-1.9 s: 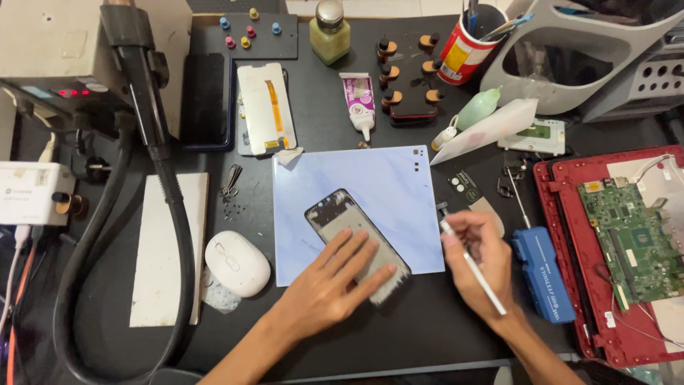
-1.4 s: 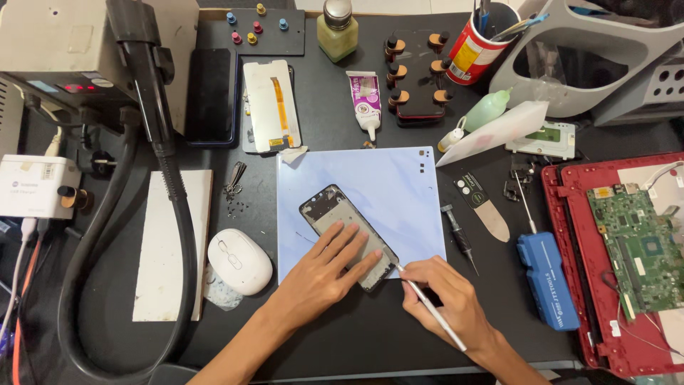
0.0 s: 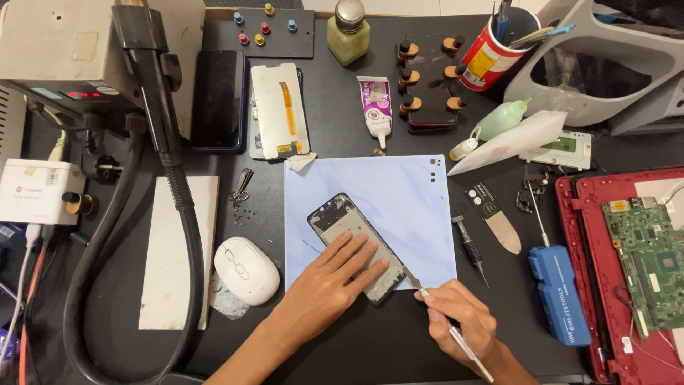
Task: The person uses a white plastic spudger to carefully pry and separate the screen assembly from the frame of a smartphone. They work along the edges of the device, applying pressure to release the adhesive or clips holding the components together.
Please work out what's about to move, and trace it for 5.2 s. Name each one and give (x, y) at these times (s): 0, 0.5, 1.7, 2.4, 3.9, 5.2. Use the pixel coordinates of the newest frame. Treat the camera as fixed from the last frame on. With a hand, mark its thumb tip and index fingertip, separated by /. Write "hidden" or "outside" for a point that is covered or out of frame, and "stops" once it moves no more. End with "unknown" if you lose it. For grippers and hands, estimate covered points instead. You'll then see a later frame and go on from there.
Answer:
white-handled pry tool: (451, 329) (436, 320) (428, 305) (424, 305) (430, 314) (433, 316)
right hand: (433, 302)/(432, 293) (410, 297)/(415, 285) (402, 284)/(405, 275) (400, 282)/(404, 271) (404, 287)/(407, 275) (401, 288)/(410, 279)

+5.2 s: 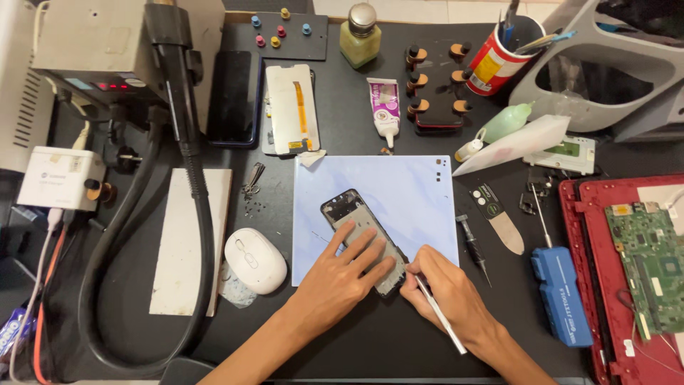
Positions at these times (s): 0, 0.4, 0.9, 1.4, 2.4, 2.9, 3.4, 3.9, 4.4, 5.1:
white-handled pry tool: (436, 308) (433, 301) (431, 302) (432, 301) (432, 300) (435, 298) (430, 288) (427, 284) (447, 307) (432, 300)
right hand: (406, 281)/(415, 272) (405, 276)/(413, 266) (404, 278)/(413, 268) (405, 277)/(415, 270) (403, 277)/(416, 271) (407, 277)/(415, 269) (407, 271)/(411, 261) (403, 266)/(403, 257) (420, 286)/(422, 271) (405, 281)/(409, 271)

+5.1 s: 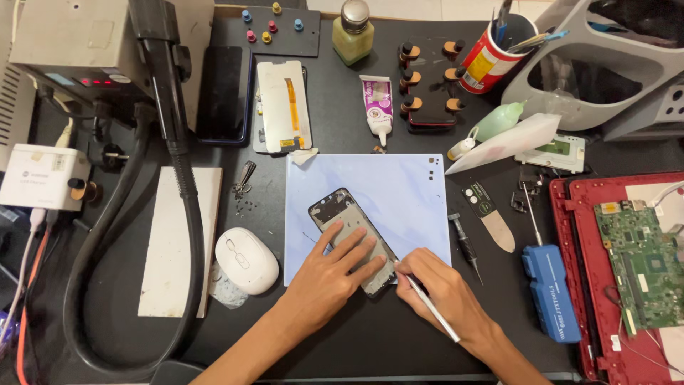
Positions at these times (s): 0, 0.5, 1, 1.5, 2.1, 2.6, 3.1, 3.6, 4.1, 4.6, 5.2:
white-handled pry tool: (426, 299) (427, 304) (427, 298) (444, 318) (431, 316) (430, 317) (434, 320) (440, 324) (441, 324) (438, 321) (425, 306)
right hand: (400, 280)/(404, 271) (399, 283)/(404, 273) (400, 279)/(402, 265) (415, 293)/(423, 284) (407, 286)/(414, 279) (405, 289)/(412, 282) (407, 291)/(415, 283) (407, 299)/(415, 289) (413, 298)/(419, 289) (412, 294)/(418, 285) (400, 279)/(406, 270)

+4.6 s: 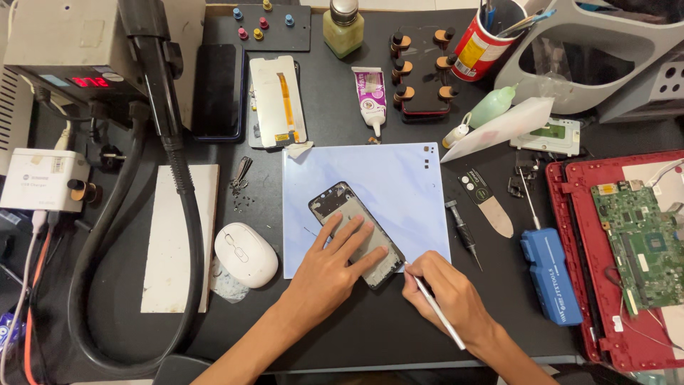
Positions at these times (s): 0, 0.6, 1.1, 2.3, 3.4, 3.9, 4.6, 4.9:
white-handled pry tool: (434, 305) (420, 290) (433, 307) (426, 301) (430, 302) (434, 307) (430, 302) (424, 297)
right hand: (407, 280)/(413, 270) (395, 265)/(401, 256) (406, 281)/(413, 273) (402, 275)/(408, 267) (404, 277)/(412, 272) (405, 279)/(413, 275) (403, 275)/(410, 271) (400, 271)/(409, 267)

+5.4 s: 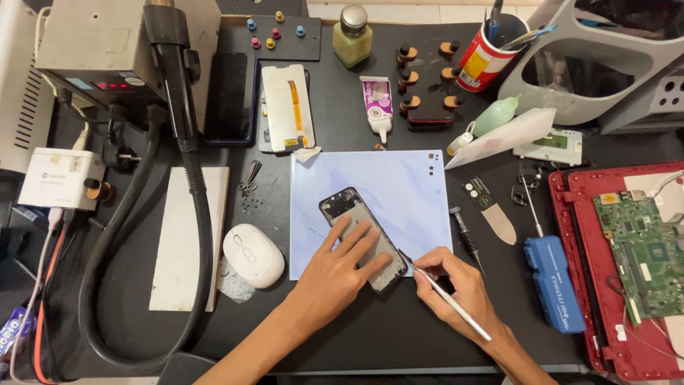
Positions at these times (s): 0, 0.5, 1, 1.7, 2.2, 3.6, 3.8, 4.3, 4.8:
white-handled pry tool: (446, 297) (441, 297) (433, 286) (432, 284) (434, 291) (438, 305) (435, 303) (429, 297) (424, 291)
right hand: (415, 278)/(417, 266) (412, 277)/(416, 269) (407, 268)/(412, 260) (406, 266)/(412, 258) (405, 271)/(410, 262) (409, 280)/(414, 273) (406, 276)/(412, 268) (403, 272)/(408, 263) (399, 267)/(403, 255)

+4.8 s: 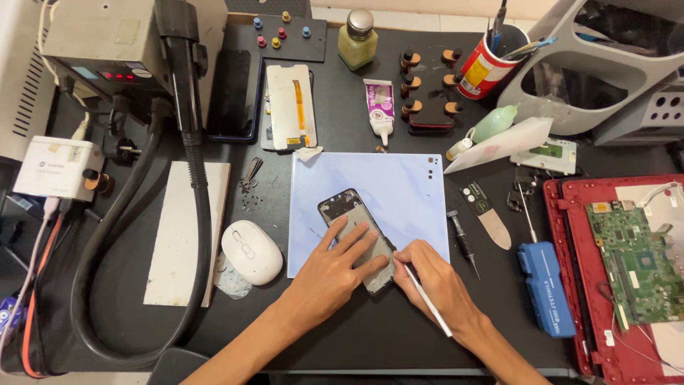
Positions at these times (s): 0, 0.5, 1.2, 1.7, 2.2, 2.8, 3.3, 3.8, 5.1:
white-handled pry tool: (422, 292) (422, 292) (419, 286) (419, 283) (419, 286) (416, 278) (436, 262) (429, 259) (442, 270)
smartphone frame with grey metal plate: (358, 242) (358, 242) (358, 242) (357, 242) (358, 243) (358, 242) (369, 240) (379, 250) (378, 245)
left hand: (351, 276)/(382, 257) (350, 275)/(382, 258) (350, 273)/(382, 257) (350, 276)/(383, 258) (351, 274)/(385, 258) (352, 274)/(383, 258) (367, 277)/(395, 257) (379, 289)/(406, 268) (379, 285)/(412, 265)
right hand: (398, 268)/(402, 256) (397, 268)/(402, 258) (394, 263)/(403, 254) (395, 262)/(404, 253) (395, 263)/(401, 255) (394, 258)/(398, 248) (409, 244)/(407, 233) (403, 245)/(408, 240) (414, 254)/(417, 248)

